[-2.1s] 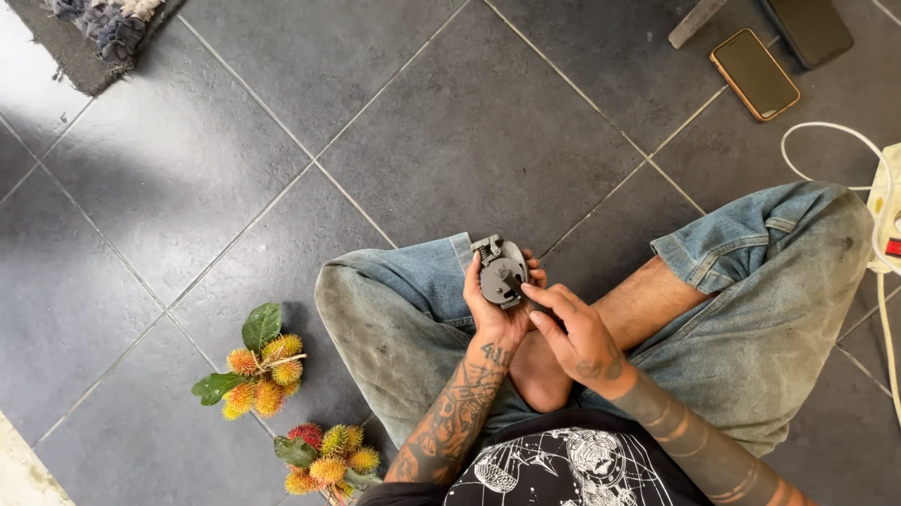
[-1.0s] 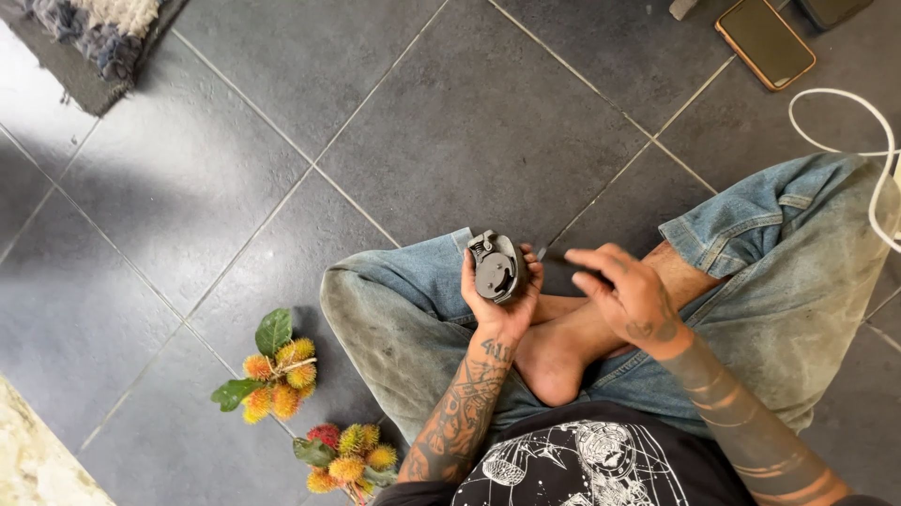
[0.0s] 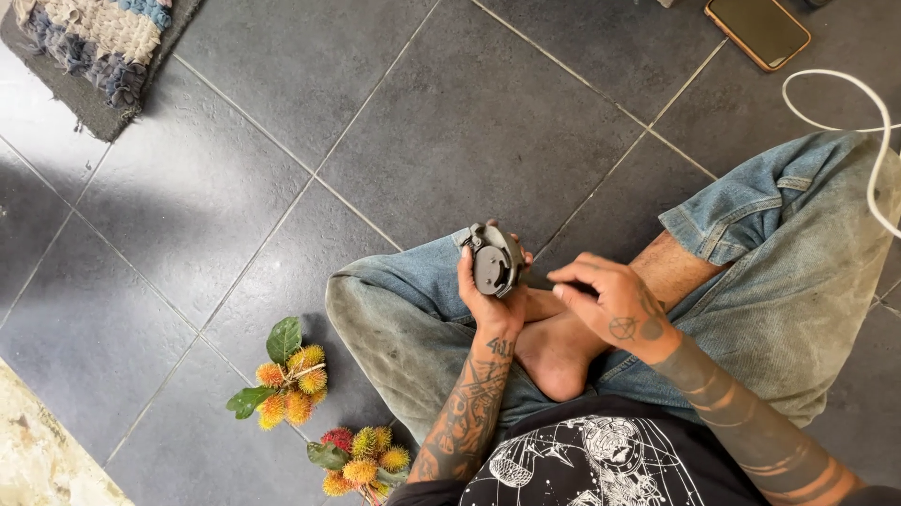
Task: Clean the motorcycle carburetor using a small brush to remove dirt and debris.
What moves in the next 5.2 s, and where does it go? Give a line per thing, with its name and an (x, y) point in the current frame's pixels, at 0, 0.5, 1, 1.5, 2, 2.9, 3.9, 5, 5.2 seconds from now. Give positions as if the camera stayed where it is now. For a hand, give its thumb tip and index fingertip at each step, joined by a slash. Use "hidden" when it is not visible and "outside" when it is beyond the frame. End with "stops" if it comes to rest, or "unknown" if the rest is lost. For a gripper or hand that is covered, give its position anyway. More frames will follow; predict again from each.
gray metal carburetor part: (493, 260) (518, 256) (520, 270) (524, 271) (532, 266) (482, 103) (451, 99) (499, 118) (495, 125)
small black brush: (574, 287) (583, 252) (588, 250) (588, 259) (581, 244) (546, 56) (548, 39) (550, 34) (555, 28)
left hand: (463, 250)/(494, 226) (485, 241)/(518, 215) (495, 248)/(531, 231) (505, 245)/(540, 239) (518, 238)/(545, 241) (453, 71)/(501, 88) (421, 85)/(458, 85) (502, 120)/(512, 114) (493, 129)/(507, 121)
right hand: (561, 288)/(551, 282) (566, 255)/(563, 248) (569, 250)/(565, 244) (568, 259)/(562, 254) (560, 266)/(557, 262) (520, 96)/(517, 87) (521, 63)/(517, 58) (526, 55)/(520, 54) (527, 53)/(523, 50)

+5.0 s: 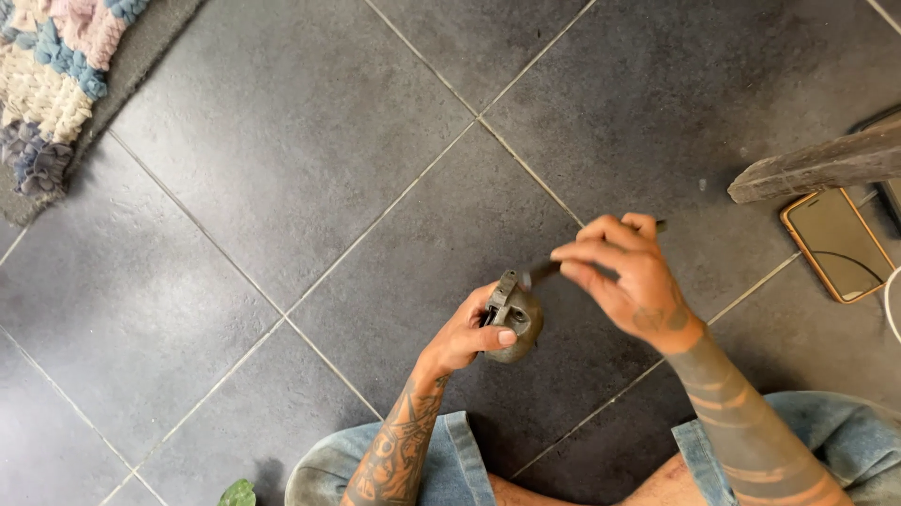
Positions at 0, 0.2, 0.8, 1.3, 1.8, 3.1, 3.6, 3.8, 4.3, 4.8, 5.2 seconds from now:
gray metal carburetor part: (512, 318) (506, 318) (490, 305) (489, 296) (464, 278) (488, 276) (506, 294) (515, 298) (506, 299) (503, 299) (496, 286)
small black brush: (591, 253) (598, 248) (564, 285) (563, 284) (561, 272) (578, 265) (597, 254) (606, 250) (600, 245) (597, 251) (595, 255)
left hand: (517, 329)/(528, 309) (505, 330)/(521, 311) (466, 292)/(505, 286) (456, 264)/(509, 274) (424, 254)/(476, 266) (469, 259)/(499, 254) (501, 280)/(513, 278) (508, 273)/(503, 294) (495, 266)/(513, 288) (494, 264)/(516, 287) (476, 258)/(505, 252)
right hand: (558, 271)/(550, 263) (559, 268)/(554, 260) (542, 285)/(531, 277) (525, 305)/(520, 299) (517, 299)/(516, 292) (557, 270)/(552, 258) (561, 267)/(556, 262) (564, 267)/(560, 268) (564, 255)/(562, 250) (561, 262)/(557, 255) (554, 269)/(550, 266)

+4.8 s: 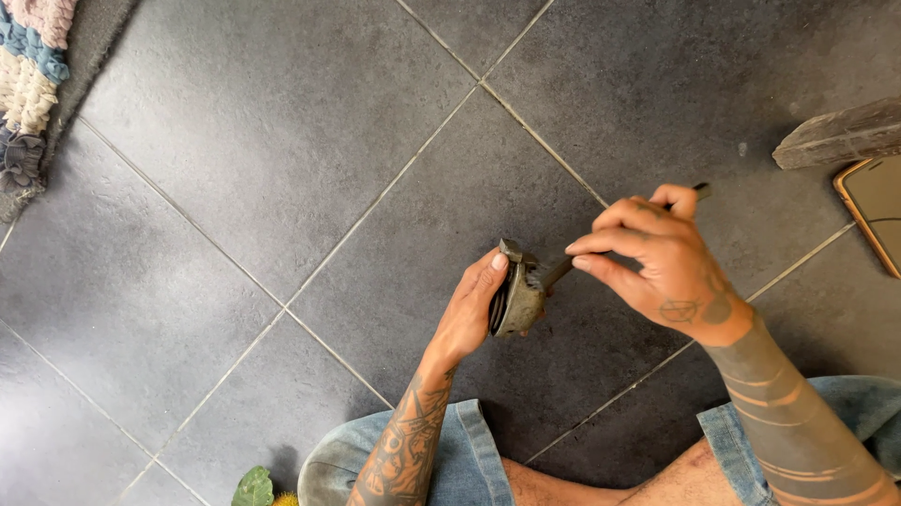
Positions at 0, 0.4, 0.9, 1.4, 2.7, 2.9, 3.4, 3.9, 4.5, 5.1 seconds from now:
gray metal carburetor part: (517, 290) (509, 274) (519, 277) (505, 269) (529, 303) stops
small black brush: (622, 235) (619, 239) (614, 250) (643, 220) (598, 242) (591, 251) (615, 245) (624, 234) stops
left hand: (505, 252)/(530, 275) (485, 246)/(517, 235) (496, 249)/(524, 235) (471, 240)/(524, 241) (509, 275)/(528, 276) (510, 278)/(529, 277) (543, 308)/(549, 277) (540, 308)/(546, 282) (547, 309)/(552, 279) (539, 302)/(546, 276)
right hand: (581, 248)/(576, 240) (573, 256)/(567, 252) (576, 269)/(570, 264) (582, 248)/(583, 236) (559, 252)/(559, 246) (557, 256)/(559, 250) (578, 262)/(582, 257) (574, 266)/(584, 262) (580, 245)/(587, 245) (572, 262)/(580, 259)

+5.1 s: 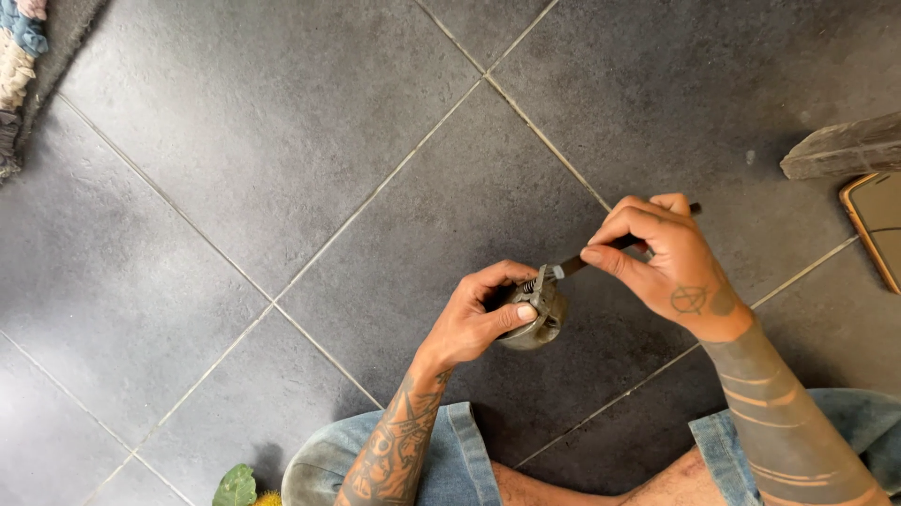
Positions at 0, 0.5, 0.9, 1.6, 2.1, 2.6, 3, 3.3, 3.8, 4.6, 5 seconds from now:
gray metal carburetor part: (532, 311) (534, 310) (532, 309) (527, 296) (526, 293) (532, 275) (523, 272) (525, 270) (529, 269) (524, 264) (520, 281)
small black brush: (625, 242) (641, 231) (611, 260) (616, 256) (610, 252) (638, 233) (636, 227) (637, 236) (637, 235) (635, 223) (610, 237)
left hand: (537, 308)/(544, 281) (534, 308)/(543, 285) (536, 309)/(543, 284) (514, 275)/(537, 261) (510, 274)/(535, 263) (555, 308)/(525, 241) (553, 304)/(510, 239) (548, 302)/(511, 236) (547, 305)/(517, 237) (537, 311)/(510, 230) (534, 323)/(503, 220)
right hand: (572, 269)/(580, 266) (589, 250)/(598, 252) (581, 267)/(591, 264) (576, 256)/(583, 251) (581, 251)/(591, 247) (593, 232)/(606, 232) (576, 237)/(595, 237) (565, 251)/(584, 253) (572, 249)/(591, 257) (583, 234)/(598, 231) (567, 251)/(574, 246)

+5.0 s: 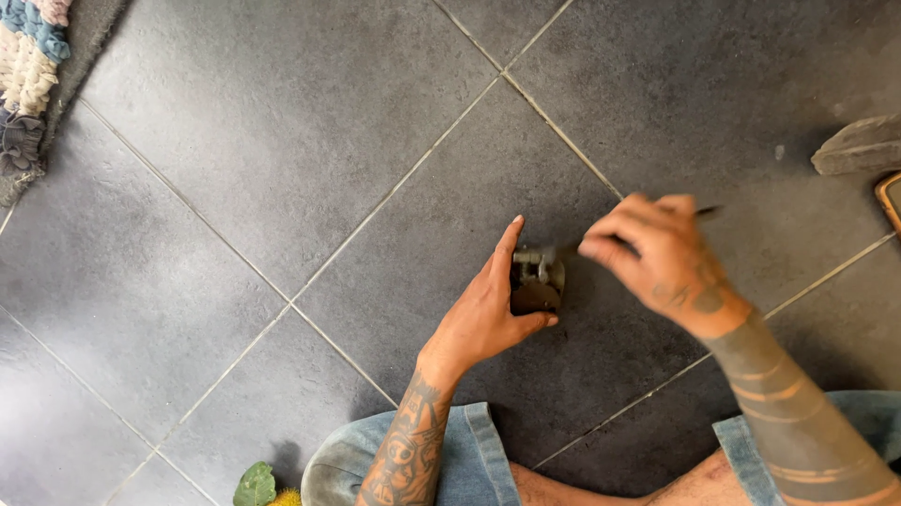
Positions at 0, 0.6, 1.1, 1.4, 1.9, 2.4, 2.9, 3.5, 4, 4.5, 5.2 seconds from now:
gray metal carburetor part: (538, 281) (537, 274) (541, 285) (534, 285) (526, 277) (518, 277) (514, 272) (524, 259) (531, 256) (529, 277) (557, 417)
small black brush: (631, 236) (617, 249) (620, 254) (623, 253) (635, 252) (628, 262) (628, 257) (656, 238) (682, 211) (669, 265) outside
left hand: (552, 324)/(520, 220) (557, 312)/(529, 239) (539, 310)/(535, 240) (531, 297)/(537, 241) (524, 285)/(518, 239) (517, 282)/(502, 239) (511, 274)/(492, 246) (515, 261)/(499, 214) (531, 265)/(508, 228) (539, 286)/(512, 257) (540, 411)/(563, 383)
right hand: (586, 251)/(593, 245) (572, 261)/(582, 261) (577, 266)/(588, 264) (581, 266)/(591, 265) (590, 267)/(608, 272) (583, 274)/(602, 279) (590, 279)/(588, 277) (602, 256)/(601, 252) (620, 220)/(619, 212) (626, 255)/(626, 238) (651, 501)/(661, 502)

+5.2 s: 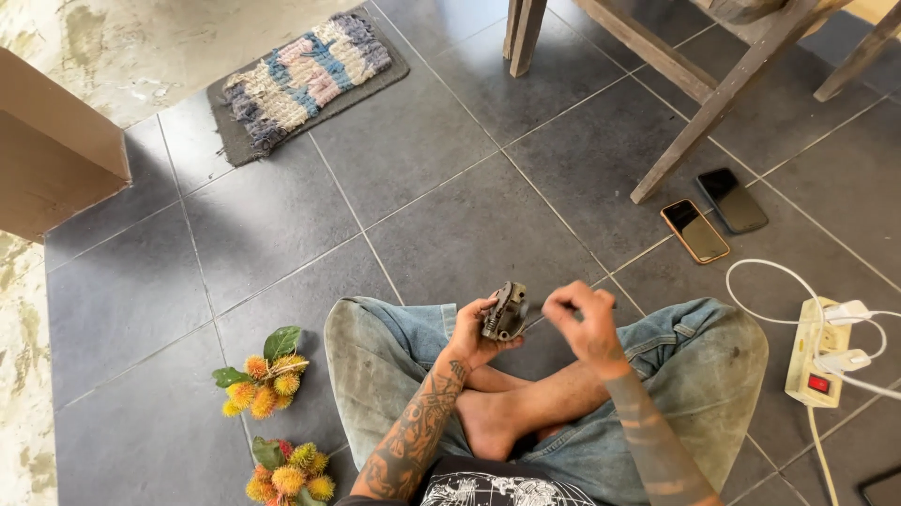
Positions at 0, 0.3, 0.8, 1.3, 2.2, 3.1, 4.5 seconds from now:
gray metal carburetor part: (505, 312) (510, 342) (535, 396) (544, 399) (536, 377) (510, 280) (464, 292)
small black brush: (574, 309) (591, 359) (611, 400) (706, 352) (626, 356) (536, 300) (490, 325)
left hand: (495, 295)/(512, 290) (501, 326)/(520, 318) (529, 367)/(555, 365) (534, 379)/(555, 366) (524, 356)/(538, 356) (501, 276)/(511, 253) (454, 291)/(465, 268)
right hand: (547, 300)/(553, 301) (560, 354)/(565, 359) (569, 399)/(576, 401) (634, 362)/(643, 371) (580, 360)/(595, 370) (527, 297)/(531, 302) (490, 324)/(490, 327)

